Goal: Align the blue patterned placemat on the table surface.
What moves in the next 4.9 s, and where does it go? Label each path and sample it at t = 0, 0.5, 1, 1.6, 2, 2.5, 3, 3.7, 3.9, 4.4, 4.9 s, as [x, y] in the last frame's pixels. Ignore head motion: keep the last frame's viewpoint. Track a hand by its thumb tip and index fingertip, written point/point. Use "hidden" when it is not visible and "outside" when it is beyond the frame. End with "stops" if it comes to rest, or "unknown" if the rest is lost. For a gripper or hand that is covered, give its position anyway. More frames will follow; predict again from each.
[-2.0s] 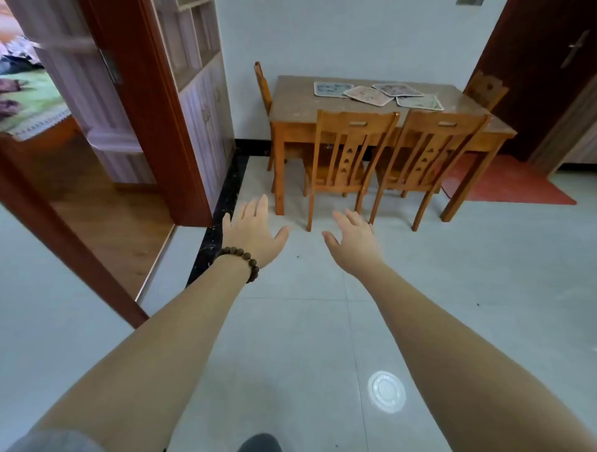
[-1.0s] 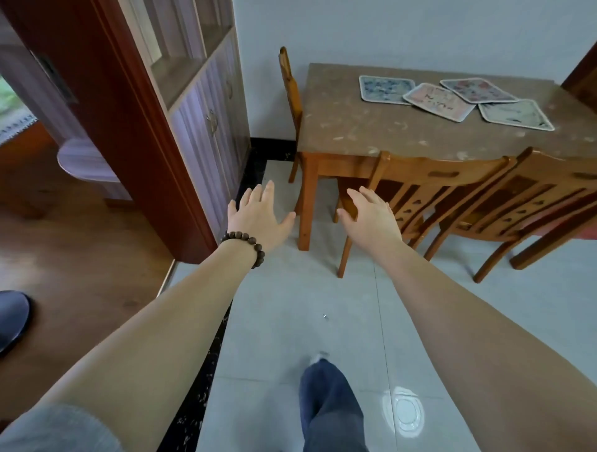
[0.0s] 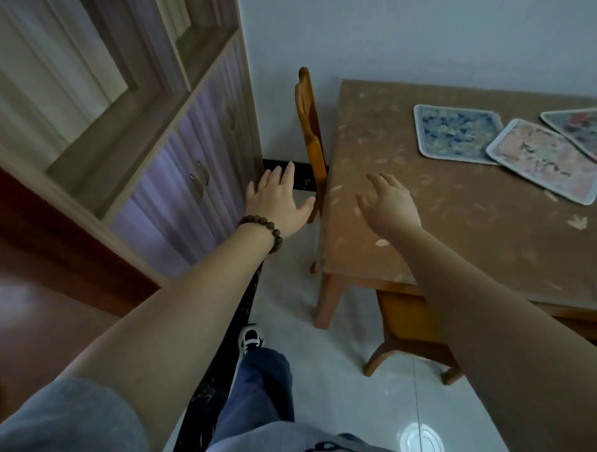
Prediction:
blue floral placemat: [459, 134] [459, 134] [459, 134] [459, 134] [459, 134] [459, 134] [458, 131] [441, 125] [419, 123] [387, 120] [381, 124]
left hand: [312, 194]/[288, 159] [304, 103]/[297, 77] [356, 94]/[359, 72] [405, 90]/[416, 74] [409, 100]/[427, 88] [409, 126]/[432, 118] [417, 134]/[441, 129] [404, 126]/[417, 130] [384, 124]/[395, 129] [351, 118]/[366, 122] [352, 116]/[365, 103]
right hand: [360, 192]/[370, 173] [342, 115]/[357, 107] [390, 112]/[408, 109] [427, 112]/[446, 115] [422, 122]/[438, 127] [417, 135]/[439, 143] [422, 145]/[437, 144] [408, 138]/[416, 139] [384, 135]/[392, 137] [343, 123]/[360, 130] [373, 125]/[404, 131]

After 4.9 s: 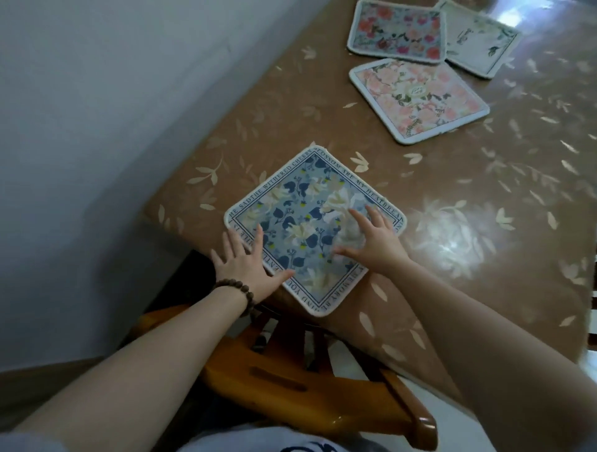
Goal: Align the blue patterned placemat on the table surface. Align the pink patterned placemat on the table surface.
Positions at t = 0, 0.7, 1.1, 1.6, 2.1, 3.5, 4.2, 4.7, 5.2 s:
blue floral placemat: [315, 226] [318, 225] [334, 226] [333, 228] [331, 232] [329, 240] stops
left hand: [295, 269]/[257, 223] [309, 270]/[275, 225] [303, 241]/[289, 197] [284, 259]/[275, 198] [267, 288]/[277, 220] [323, 261]/[315, 219] [456, 306]/[454, 261] [559, 327]/[548, 281] outside
right hand: [332, 248]/[351, 207] [356, 224]/[370, 198] [367, 253]/[389, 229] [337, 286]/[388, 253] [322, 309]/[374, 265] [369, 288]/[408, 267] [506, 348]/[541, 336] outside outside

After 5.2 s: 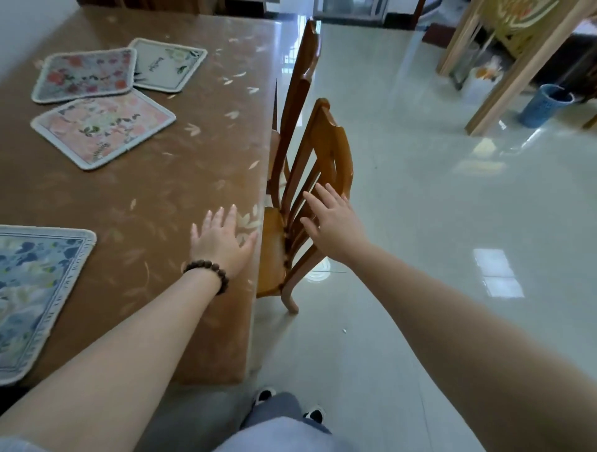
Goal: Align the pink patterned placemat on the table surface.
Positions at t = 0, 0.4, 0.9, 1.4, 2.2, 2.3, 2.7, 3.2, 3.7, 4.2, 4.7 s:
pink floral placemat: [103, 124] [103, 124] [103, 124] [103, 124] [103, 124] [109, 124] [108, 124] [131, 145] [175, 174] [205, 170] [200, 184]
left hand: [255, 228]/[231, 203] [262, 178]/[232, 160] [239, 142]/[206, 139] [197, 140]/[160, 146] [166, 130]/[133, 124] [164, 129]/[134, 124] [141, 132]/[135, 126] [170, 148]/[164, 145] [222, 163]/[216, 167] [255, 151]/[222, 161] [214, 181]/[186, 198]
right hand: [301, 213]/[306, 187] [302, 163]/[299, 140] [266, 117]/[256, 104] [212, 116]/[196, 107] [165, 125]/[150, 115] [164, 124]/[151, 117] [166, 119]/[155, 118] [186, 131]/[179, 132] [228, 151]/[220, 152] [261, 144]/[224, 139] [230, 159]/[210, 141]

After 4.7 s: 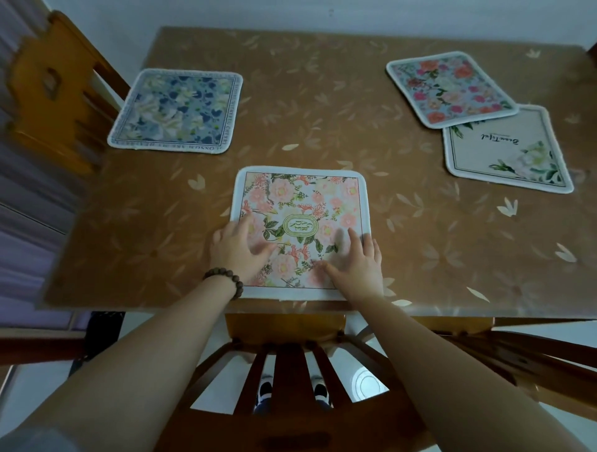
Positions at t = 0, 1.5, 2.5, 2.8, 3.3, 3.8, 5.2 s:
pink floral placemat: [300, 227] [291, 220] [294, 232] [296, 234] [296, 238] [292, 237] [288, 239]
left hand: [274, 241]/[254, 216] [248, 257]/[229, 227] [256, 314]/[230, 251] [252, 312]/[213, 252] [248, 314]/[215, 257] [247, 313]/[211, 257] [393, 270]/[370, 226]
right hand: [320, 256]/[352, 226] [314, 241]/[342, 211] [323, 308]/[353, 246] [330, 317]/[376, 258] [339, 313]/[370, 269] [334, 314]/[364, 269] [529, 298]/[559, 281]

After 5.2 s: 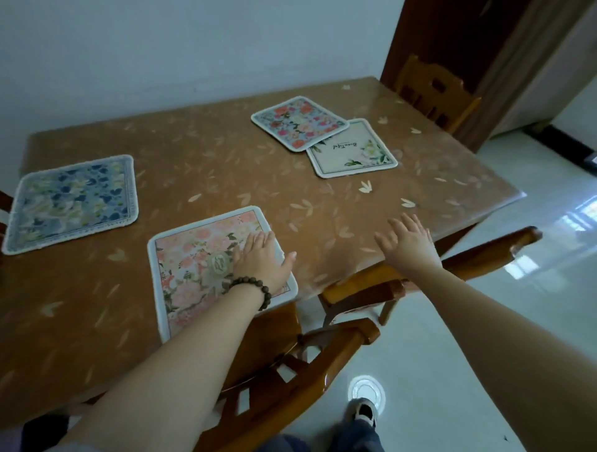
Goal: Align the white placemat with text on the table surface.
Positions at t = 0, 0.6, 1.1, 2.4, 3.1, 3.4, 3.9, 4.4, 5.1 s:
white placemat with text: [349, 148] [349, 148] [349, 148] [347, 144] [356, 158] [369, 177] [390, 200] [387, 203] [374, 200]
left hand: [292, 250]/[269, 228] [396, 221]/[365, 203] [416, 203]/[385, 186] [362, 169]/[343, 158] [351, 189]/[354, 174] [365, 213]/[367, 195] [400, 236]/[384, 223] [416, 238]/[371, 220] [379, 234]/[343, 213]
right hand: [374, 231]/[389, 216] [471, 215]/[473, 201] [460, 193]/[454, 179] [374, 169]/[366, 159] [391, 178]/[376, 170] [410, 196]/[390, 189] [426, 230]/[411, 217] [400, 202]/[386, 177] [388, 188]/[379, 169]

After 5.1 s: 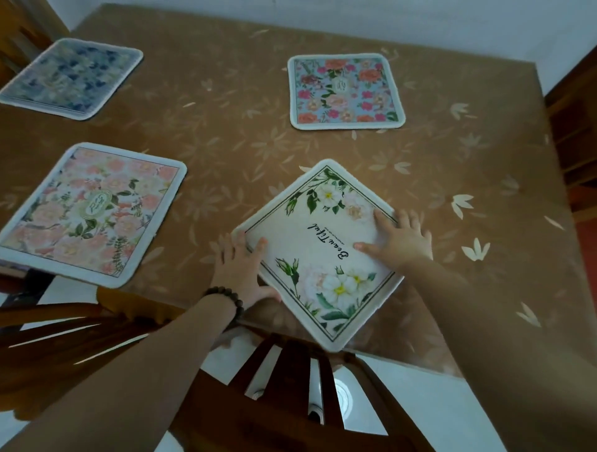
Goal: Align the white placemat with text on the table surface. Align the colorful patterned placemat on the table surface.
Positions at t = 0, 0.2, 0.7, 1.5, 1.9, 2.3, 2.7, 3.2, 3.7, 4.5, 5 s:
white placemat with text: [326, 244] [329, 231] [314, 230] [323, 222] [315, 228] [315, 230] [322, 252] [322, 258] stops
left hand: [282, 291]/[263, 235] [261, 241]/[260, 214] [294, 225]/[275, 185] [280, 277]/[248, 226] [263, 237]/[254, 210] [267, 302]/[251, 229] [264, 322]/[258, 247] [263, 327]/[256, 255] [276, 297]/[257, 252] [412, 295]/[394, 240] outside/[584, 276]
right hand: [354, 242]/[377, 208] [353, 260]/[387, 235] [341, 277]/[369, 259] [368, 241]/[390, 213] [348, 299]/[374, 270] [329, 310]/[375, 259] [336, 342]/[376, 287] [345, 347]/[380, 293] [355, 324]/[395, 284] [498, 323]/[528, 295] outside

